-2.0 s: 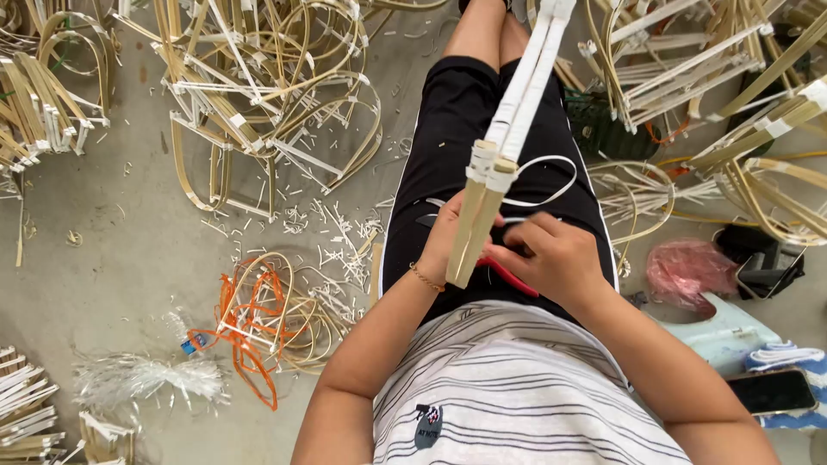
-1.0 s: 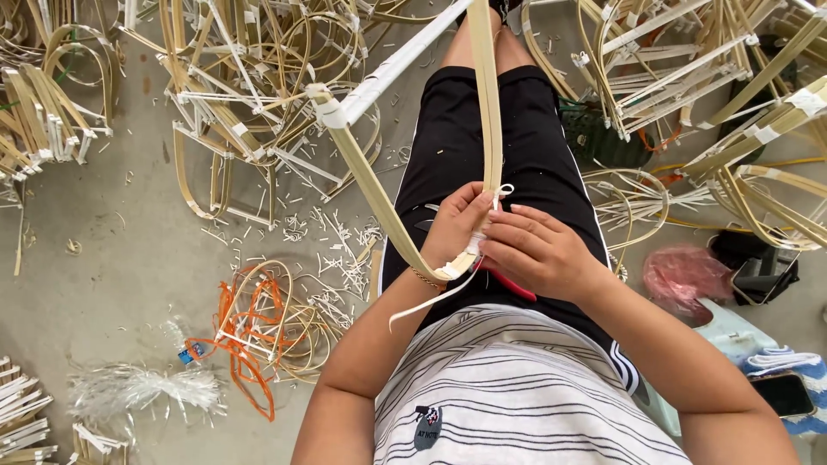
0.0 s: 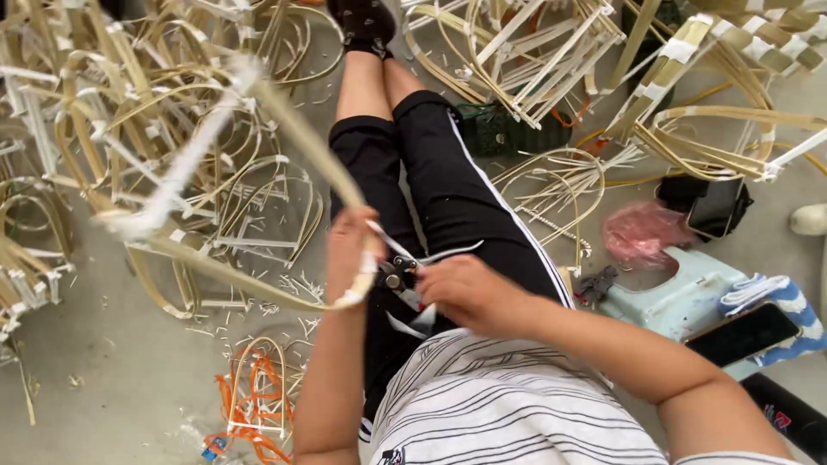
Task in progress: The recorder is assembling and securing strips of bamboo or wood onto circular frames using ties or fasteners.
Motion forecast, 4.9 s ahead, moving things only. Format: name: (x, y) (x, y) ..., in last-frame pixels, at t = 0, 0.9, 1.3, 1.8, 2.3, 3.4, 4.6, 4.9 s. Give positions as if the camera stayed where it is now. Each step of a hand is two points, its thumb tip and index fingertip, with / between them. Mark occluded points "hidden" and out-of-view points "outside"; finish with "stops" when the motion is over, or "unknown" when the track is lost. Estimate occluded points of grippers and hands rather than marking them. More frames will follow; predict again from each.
U-shaped bamboo frame with white crossbar: (265, 207) (245, 256) (231, 245) (318, 276) (329, 307) (360, 157) (403, 144) (423, 170)
green-handled scissors: hidden (478, 116) (513, 177) (471, 220) (422, 268) (514, 228) (535, 196) hidden
white tie strip: (407, 265) (410, 286) (406, 285) (452, 304) (450, 303) (461, 299) (435, 252) (429, 241)
left hand: (363, 215)/(372, 217) (342, 227)/(355, 231) (329, 214)/(342, 217) (413, 233)/(431, 241) (384, 240)/(398, 240) (429, 198)/(447, 210) (410, 203)/(426, 199) (391, 206)/(403, 204)
right hand: (436, 309)/(431, 299) (480, 112)/(476, 121) (528, 203)/(532, 196) (479, 228)/(464, 233) (430, 284)/(421, 231) (497, 255)/(491, 219) (537, 216)/(544, 184) (469, 249)/(473, 173)

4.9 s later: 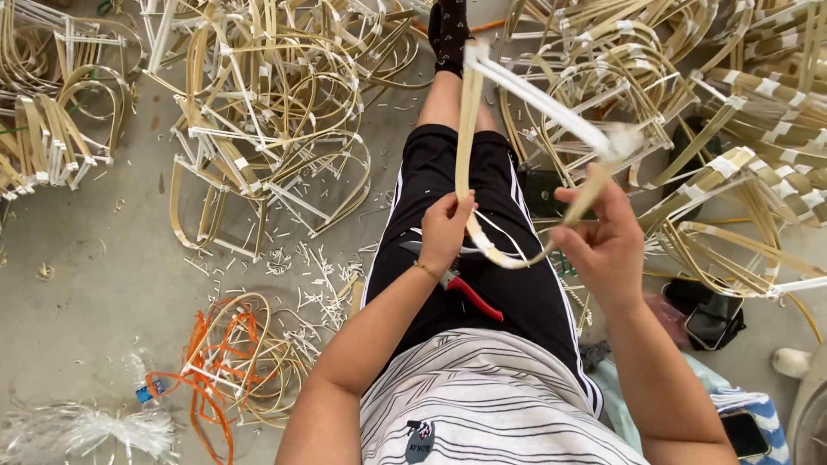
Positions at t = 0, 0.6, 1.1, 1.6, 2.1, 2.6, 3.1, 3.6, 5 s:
U-shaped bamboo frame with white crossbar: (530, 168) (502, 227) (550, 181) (429, 160) (479, 227) (506, 230) (501, 230) (510, 227) (502, 216)
left hand: (473, 196)/(479, 201) (432, 193)/(423, 166) (476, 237)/(465, 198) (445, 232)/(446, 197) (457, 258)/(466, 251) (447, 261)/(458, 257) (439, 256)/(447, 246) (449, 262)/(457, 253) (445, 255)/(450, 243)
right hand: (565, 231)/(593, 171) (560, 247)/(553, 212) (608, 228)/(613, 190) (590, 294)/(591, 289) (564, 264)/(610, 190) (547, 243)/(551, 183) (571, 246)/(549, 221) (575, 229)/(620, 214) (571, 219)/(598, 194)

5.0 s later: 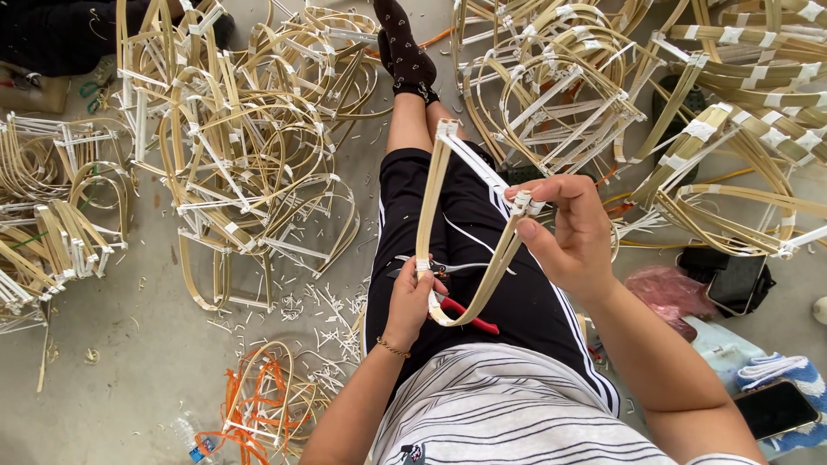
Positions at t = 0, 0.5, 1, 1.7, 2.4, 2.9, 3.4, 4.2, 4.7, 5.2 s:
U-shaped bamboo frame with white crossbar: (469, 226) (467, 228) (416, 298) (390, 333) (391, 344) (391, 335) (388, 336) (396, 334) (399, 328) (403, 318)
left hand: (431, 271)/(435, 257) (424, 273)/(430, 261) (393, 267)/(384, 213) (441, 344)/(429, 331) (444, 349)/(445, 336) (449, 329)/(453, 320) (452, 323)/(452, 312) (447, 319)/(445, 314) (448, 305)/(450, 297) (424, 296)/(425, 246)
right hand: (521, 223)/(539, 193) (531, 220)/(550, 177) (439, 271)/(430, 247) (459, 331)/(455, 329) (470, 357)/(455, 354) (485, 333)/(481, 303) (469, 324)/(466, 313) (480, 325)/(476, 304) (472, 314)/(466, 292) (447, 306)/(435, 289)

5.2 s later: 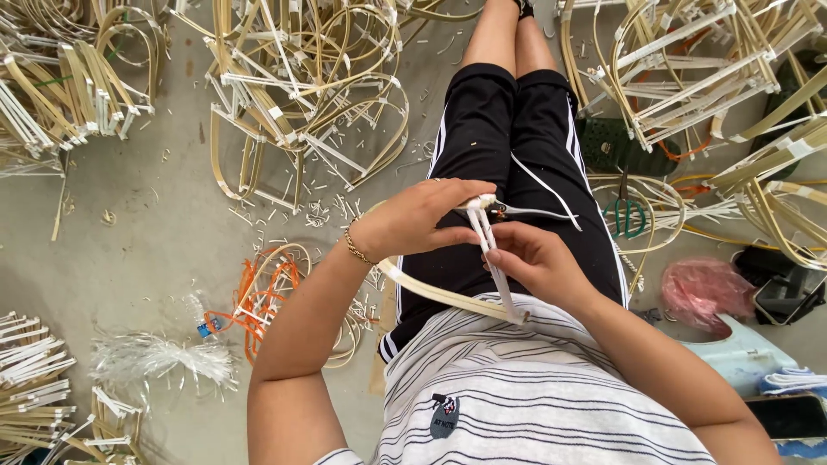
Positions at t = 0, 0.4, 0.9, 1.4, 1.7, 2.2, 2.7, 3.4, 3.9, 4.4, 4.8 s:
U-shaped bamboo frame with white crossbar: (446, 258) (492, 238) (512, 205) (556, 166) (494, 135) (557, 157) (556, 157) (566, 171) (555, 173) (531, 170) (541, 168)
small gray and red scraping tool: (646, 315) (646, 315) (646, 315) (646, 315) (605, 307) (646, 229) (522, 194) (548, 159) (518, 198) (501, 190) (519, 174)
left hand: (478, 241)/(493, 187) (461, 152)/(468, 144) (470, 119)/(479, 98) (507, 199)/(514, 180) (509, 211)/(522, 190) (526, 220)/(535, 186) (509, 231)/(521, 202) (504, 235)/(518, 205) (503, 237)/(514, 207) (502, 220)/(514, 198) (500, 217)/(513, 189)
right hand: (493, 256)/(482, 235) (556, 182)/(515, 179) (546, 277)/(531, 257) (678, 231)/(670, 218) (616, 301)/(618, 296) (639, 239)/(656, 196) (519, 191)/(537, 160) (543, 163)/(566, 135) (573, 129)/(577, 118) (516, 191)/(525, 158) (517, 183)/(520, 171)

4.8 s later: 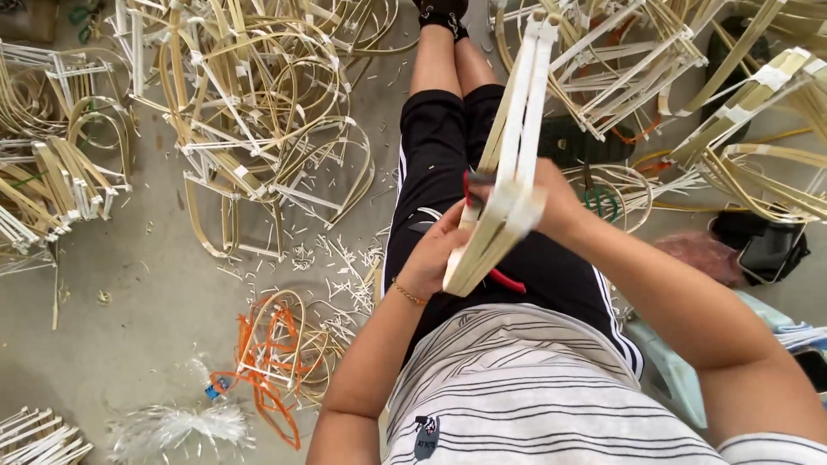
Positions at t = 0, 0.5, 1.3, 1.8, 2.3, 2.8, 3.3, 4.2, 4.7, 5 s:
U-shaped bamboo frame with white crossbar: (504, 174) (507, 185) (490, 190) (517, 259) (478, 243) (449, 239) (550, 133) (506, 163) (522, 185) (473, 165)
small gray and red scraping tool: (479, 186) (484, 177) (474, 184) (503, 156) (470, 189) (499, 175) (536, 210) (529, 171) (501, 191) (485, 221)
left hand: (474, 229)/(483, 199) (476, 222)/(482, 196) (475, 222)/(481, 196) (470, 224)/(488, 209) (477, 228)/(479, 187) (470, 220)/(473, 190) (448, 223)/(456, 191) (477, 236)/(491, 219) (478, 242)/(486, 217) (454, 232)/(464, 222)
right hand: (481, 194)/(482, 182) (476, 183)/(492, 138) (474, 194)/(476, 186) (493, 163)/(492, 151) (469, 198)/(479, 161) (485, 181)/(502, 126) (532, 184)/(519, 180) (500, 188)/(534, 136) (494, 188)/(504, 164) (469, 230)/(497, 158)

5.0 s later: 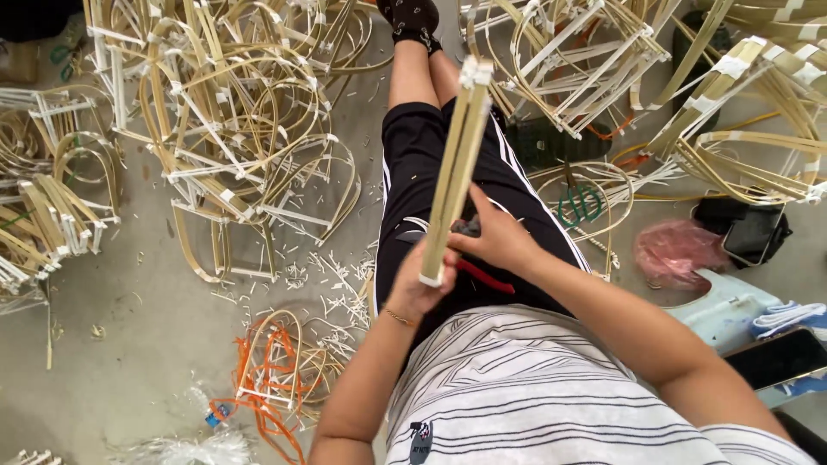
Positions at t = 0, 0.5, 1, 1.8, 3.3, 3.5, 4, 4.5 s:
U-shaped bamboo frame with white crossbar: (455, 174) (132, 147) (139, 219) stops
U-shaped bamboo frame with white crossbar: hidden hidden (584, 54) (540, 99) (419, 240) (421, 246) (479, 246) (442, 280)
left hand: (440, 241)/(450, 230) (305, 186)/(301, 177) (401, 251)/(401, 240) (373, 195)/(391, 179) (366, 229)/(370, 213) (345, 220)/(351, 206) (419, 306)/(401, 275) (346, 256)/(335, 222)
right hand: (454, 238)/(476, 166) (594, 246)/(601, 224) (522, 132)/(529, 113) (559, 174)/(546, 161) (479, 305)/(466, 262) (482, 303)/(467, 265) (533, 215)/(520, 200) (525, 231)/(507, 210)

